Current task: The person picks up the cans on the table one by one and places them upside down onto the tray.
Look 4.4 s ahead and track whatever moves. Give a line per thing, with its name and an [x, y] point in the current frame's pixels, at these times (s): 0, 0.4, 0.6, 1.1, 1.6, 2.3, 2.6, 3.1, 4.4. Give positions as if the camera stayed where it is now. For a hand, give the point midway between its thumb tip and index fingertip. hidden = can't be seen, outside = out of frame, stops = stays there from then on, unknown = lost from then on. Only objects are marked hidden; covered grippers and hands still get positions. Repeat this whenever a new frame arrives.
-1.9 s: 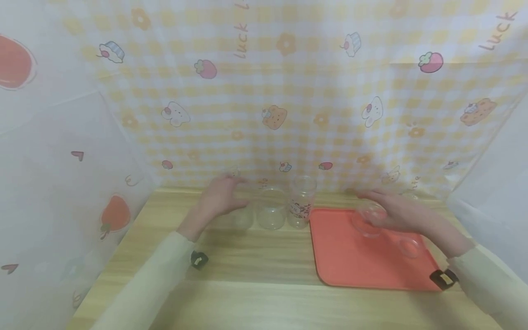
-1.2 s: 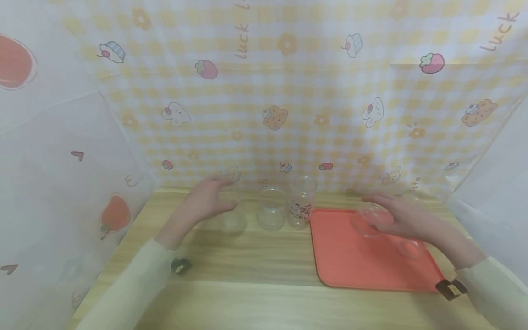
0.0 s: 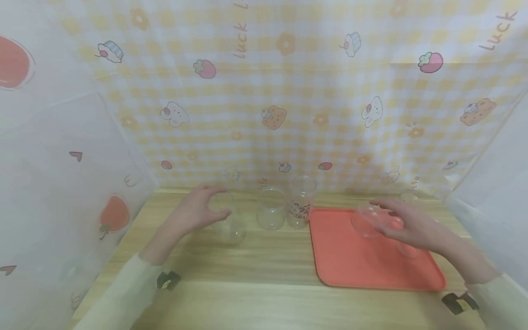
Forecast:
tall clear plastic can: [225, 217] [225, 220] [225, 221] [230, 224] [236, 227] [241, 228] [244, 229] [249, 228] [261, 224]
left hand: [224, 203] [222, 204] [221, 205] [223, 210] [228, 213] [231, 211] [232, 211] [235, 213] [245, 213]
right hand: [372, 217] [374, 218] [375, 218] [376, 221] [371, 222] [367, 221] [364, 220] [359, 219] [351, 218]

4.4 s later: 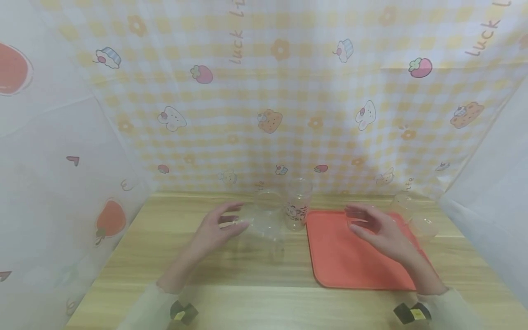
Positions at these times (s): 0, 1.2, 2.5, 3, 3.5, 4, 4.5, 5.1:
tall clear plastic can: [258, 226] [262, 225] [274, 221] [278, 219] [281, 217] [285, 216] [290, 217] [296, 219]
left hand: [242, 215] [244, 213] [252, 209] [254, 206] [256, 205] [261, 206] [266, 207] [271, 207]
right hand: [347, 219] [343, 219] [337, 215] [334, 214] [331, 214] [328, 211] [327, 211] [322, 213]

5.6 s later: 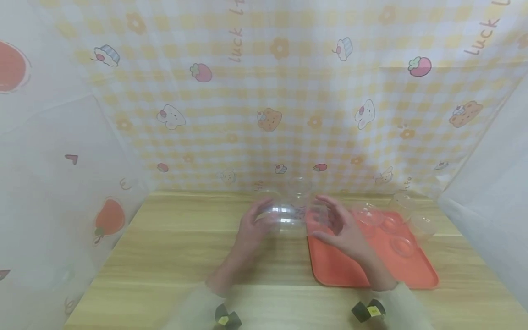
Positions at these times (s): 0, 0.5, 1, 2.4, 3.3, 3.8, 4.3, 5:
tall clear plastic can: [298, 218] [299, 219] [302, 220] [316, 221] [327, 224] [332, 225] [338, 228] [341, 230]
left hand: [272, 207] [272, 208] [268, 212] [252, 209] [263, 201] [266, 201] [272, 199] [278, 197]
right hand: [313, 217] [313, 219] [317, 219] [331, 219] [338, 220] [344, 222] [350, 224] [353, 227]

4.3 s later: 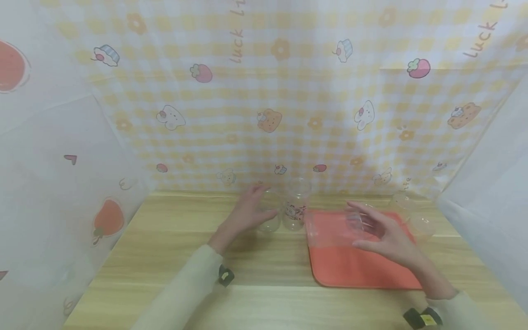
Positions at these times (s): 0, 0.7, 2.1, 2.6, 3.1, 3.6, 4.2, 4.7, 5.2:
tall clear plastic can: [337, 228] [341, 231] [347, 229] [352, 230] [355, 230] [360, 232] [366, 235] [371, 237] [377, 242]
right hand: [350, 225] [353, 228] [363, 226] [366, 225] [368, 225] [367, 228] [369, 230] [368, 229] [373, 233]

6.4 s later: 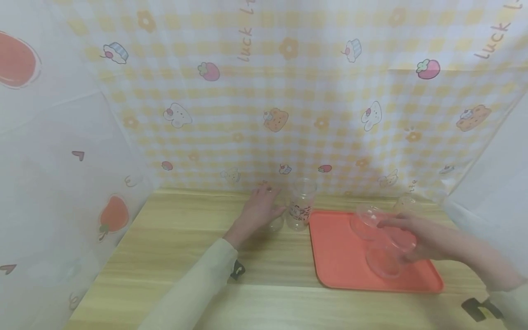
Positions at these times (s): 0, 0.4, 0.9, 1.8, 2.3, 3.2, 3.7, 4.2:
short wide clear plastic can: [271, 210] [271, 210] [271, 210] [270, 209] [264, 206] [253, 206] [248, 208] [244, 210]
left hand: [281, 199] [280, 199] [280, 199] [280, 199] [273, 195] [258, 189] [253, 190] [246, 193]
right hand: [388, 247] [388, 249] [384, 247] [381, 237] [383, 231] [385, 226] [388, 225] [391, 224]

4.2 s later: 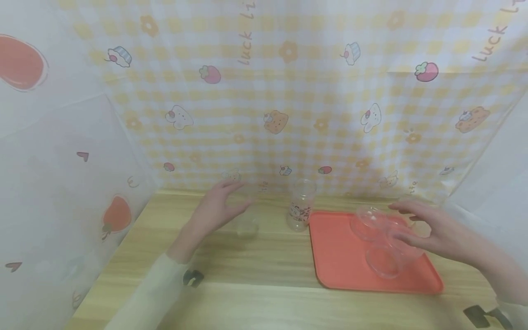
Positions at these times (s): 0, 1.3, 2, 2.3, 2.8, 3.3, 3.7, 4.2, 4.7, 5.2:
short wide clear plastic can: [244, 211] [244, 220] [251, 224] [254, 225] [258, 225] [262, 224] [264, 224] stops
left hand: [246, 194] [238, 198] [241, 201] [242, 201] [243, 204] [245, 206] [246, 205] [244, 205] [249, 207] [248, 207]
right hand: [390, 225] [377, 222] [366, 220] [358, 220] [351, 220] [347, 218] [345, 220] [342, 220] [332, 221] [328, 220]

